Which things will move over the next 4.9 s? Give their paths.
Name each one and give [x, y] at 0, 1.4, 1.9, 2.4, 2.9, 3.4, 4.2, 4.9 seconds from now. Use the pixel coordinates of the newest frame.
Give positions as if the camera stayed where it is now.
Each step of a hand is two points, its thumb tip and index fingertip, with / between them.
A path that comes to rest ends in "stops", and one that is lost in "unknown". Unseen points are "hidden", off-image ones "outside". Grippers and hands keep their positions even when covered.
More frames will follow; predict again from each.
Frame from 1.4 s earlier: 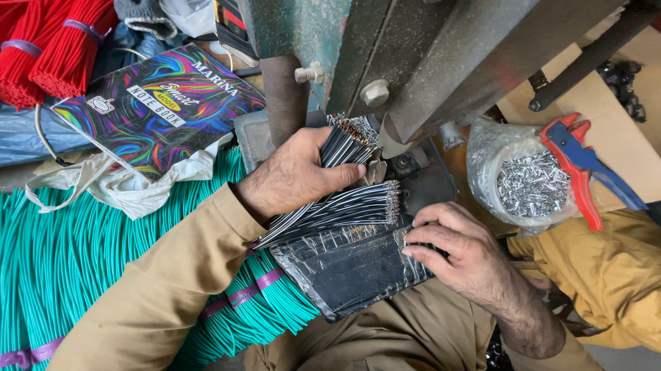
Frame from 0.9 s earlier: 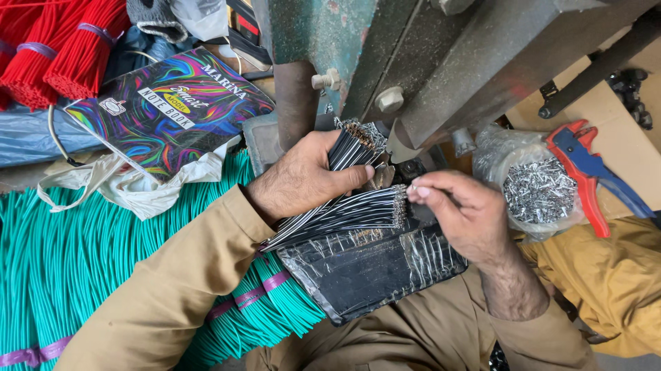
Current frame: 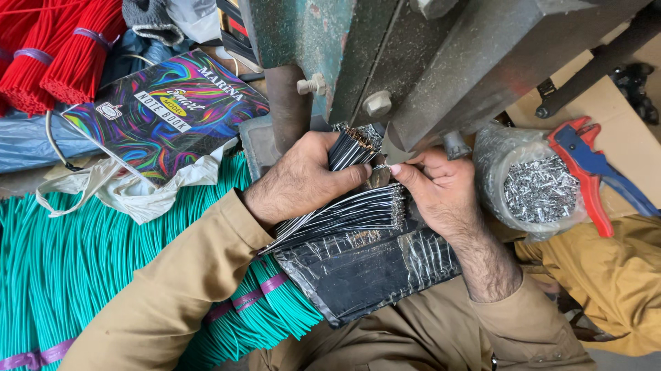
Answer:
handful of small silver terminals: hidden hidden hidden [440, 217] [425, 218] stops
left hand: [366, 174]/[366, 169] [368, 178]/[369, 173] [370, 176]/[371, 170] [368, 178]/[368, 173] [372, 179]/[371, 170] [371, 182]/[374, 169] [377, 180]/[377, 171] [379, 179]/[379, 167]
right hand: [396, 168]/[393, 162] [498, 168]/[499, 158] [530, 180]/[526, 171] [454, 221]/[446, 213] [450, 198]/[444, 189] [435, 197]/[433, 188] [436, 200]/[434, 189] [433, 201]/[427, 187]

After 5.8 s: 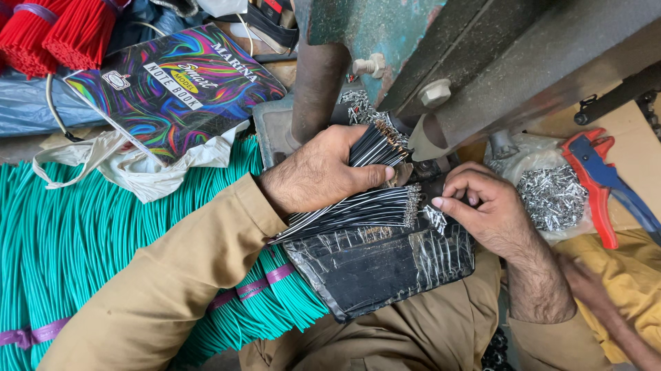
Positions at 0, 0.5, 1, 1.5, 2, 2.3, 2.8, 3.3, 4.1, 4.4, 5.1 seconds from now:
small silver terminal: hidden hidden hidden hidden [446, 180] [429, 161] [400, 163] hidden hidden hidden hidden
left hand: [392, 175]/[388, 165] [393, 174]/[389, 165] [390, 175]/[390, 162] [391, 176]/[390, 163] [393, 176]/[390, 162] [389, 174]/[385, 164] [374, 171]/[379, 158] [374, 171]/[372, 160] [382, 175]/[378, 168] stops
right hand: [437, 206]/[449, 200] [436, 202]/[448, 196] [435, 201]/[447, 196] [442, 196]/[450, 191] [454, 181]/[455, 166] [449, 164]/[446, 157] [413, 164]/[411, 149] [410, 166]/[411, 155] [456, 209]/[454, 196] [451, 209]/[456, 203] [441, 191]/[442, 183]

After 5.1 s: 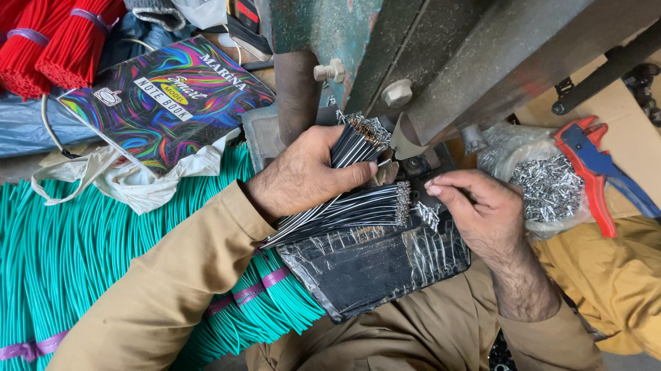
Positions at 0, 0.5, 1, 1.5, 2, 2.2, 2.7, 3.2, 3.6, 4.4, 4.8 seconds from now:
small silver terminal: [427, 188] [396, 160] hidden hidden hidden hidden hidden hidden hidden hidden hidden
small silver terminal: hidden hidden hidden hidden hidden [433, 194] [397, 161] [391, 161] [389, 161] [385, 160] hidden
right hand: [437, 187]/[437, 179] [409, 162]/[407, 156] [401, 164]/[401, 160] [427, 194]/[420, 183] [428, 210]/[430, 200] [434, 208]/[443, 201] [416, 164]/[415, 158] [403, 164]/[400, 158] [401, 162]/[398, 155] [398, 162]/[394, 157] [425, 207]/[423, 190]

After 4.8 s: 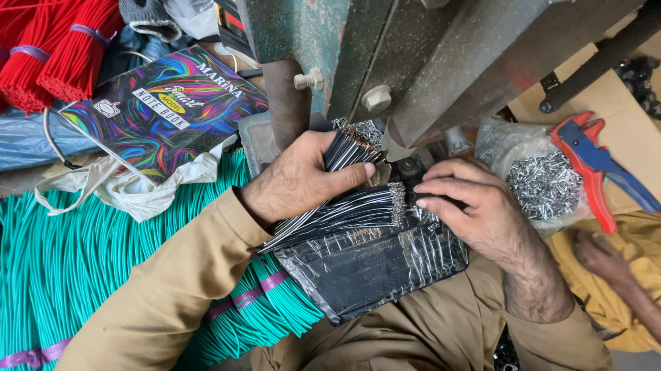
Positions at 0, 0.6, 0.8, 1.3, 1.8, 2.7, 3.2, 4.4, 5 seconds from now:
small silver terminal: hidden hidden hidden [433, 177] [393, 162] [389, 162] [387, 162] hidden hidden
right hand: [424, 207]/[421, 190] [428, 204]/[428, 194] [431, 197]/[431, 190] [437, 175]/[438, 167] [405, 163]/[404, 156] [400, 165]/[397, 160] [399, 163]/[396, 158] [450, 207]/[443, 189] [432, 192]/[432, 183]

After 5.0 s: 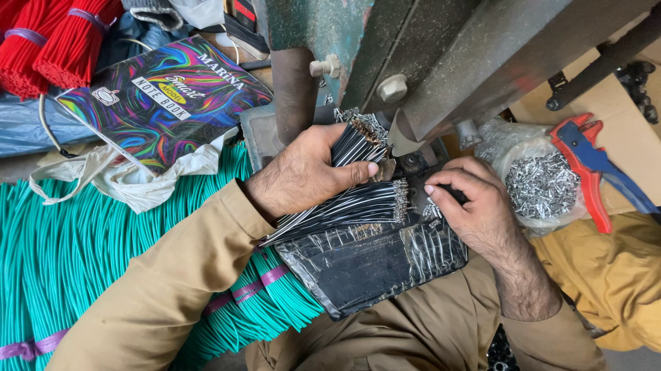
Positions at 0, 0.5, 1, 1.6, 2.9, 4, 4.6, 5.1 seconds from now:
small silver terminal: hidden hidden hidden hidden [431, 174] [389, 157] [396, 173] hidden
left hand: [376, 171]/[369, 160] [376, 171]/[370, 159] [375, 170]/[371, 158] [377, 170]/[371, 156] [381, 171]/[383, 168] [372, 166]/[369, 166] stops
right hand: [431, 190]/[432, 181] [423, 190]/[426, 184] [421, 191]/[423, 183] [423, 189]/[425, 182] [440, 172]/[442, 166] [400, 160]/[398, 154] [410, 177]/[404, 167] [420, 202]/[420, 194]

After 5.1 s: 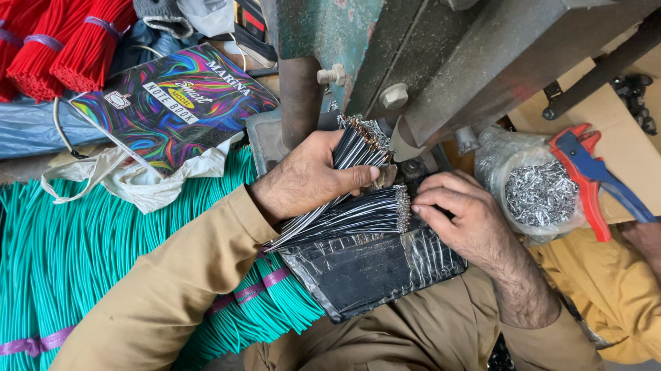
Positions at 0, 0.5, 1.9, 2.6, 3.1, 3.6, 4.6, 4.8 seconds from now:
small silver terminal: hidden [420, 173] [395, 163] [392, 163] [391, 162] hidden hidden hidden
right hand: [421, 208]/[421, 200] [433, 171]/[431, 164] [407, 165]/[405, 158] [403, 166]/[401, 158] [401, 165]/[399, 160] [402, 167]/[401, 161] [434, 210]/[431, 193] [429, 197]/[428, 185]

